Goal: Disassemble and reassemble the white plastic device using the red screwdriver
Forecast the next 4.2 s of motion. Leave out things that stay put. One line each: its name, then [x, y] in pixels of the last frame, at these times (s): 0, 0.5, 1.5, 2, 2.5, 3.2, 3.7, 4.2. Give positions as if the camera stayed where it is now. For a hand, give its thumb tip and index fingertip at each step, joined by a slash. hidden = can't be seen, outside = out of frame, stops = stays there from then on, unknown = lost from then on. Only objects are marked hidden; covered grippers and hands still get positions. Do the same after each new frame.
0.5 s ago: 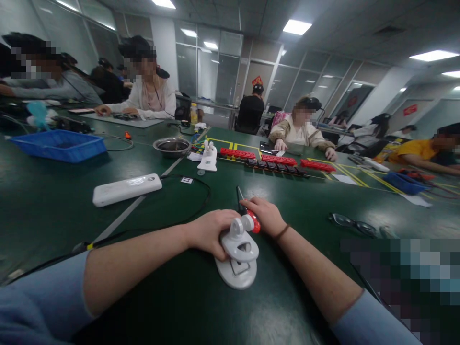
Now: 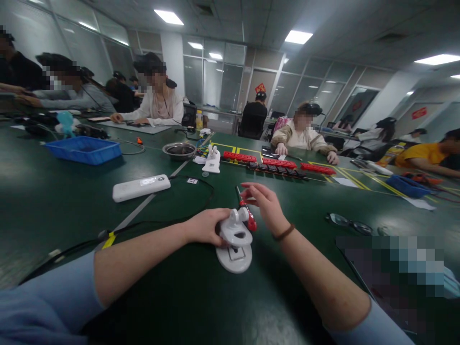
white plastic clip base: [235, 245] [234, 245] [234, 217] [237, 208] [271, 187] [263, 186] [249, 179] [248, 230]
small white plastic hinge joint: [239, 216] [244, 212] hidden hidden [272, 215] [272, 215] hidden hidden
left hand: [227, 246]/[238, 222] [230, 247]/[239, 220] [233, 212]/[231, 172] [232, 201]/[223, 182] [241, 221]/[238, 200] [230, 190]/[232, 195] [242, 185]/[249, 186] [215, 192]/[216, 200]
right hand: [248, 191]/[237, 190] [241, 179]/[246, 204] [239, 194]/[235, 197] [244, 190]/[240, 195] [279, 175]/[274, 173] [273, 174]/[271, 173] [258, 170]/[277, 156] [255, 211]/[257, 209]

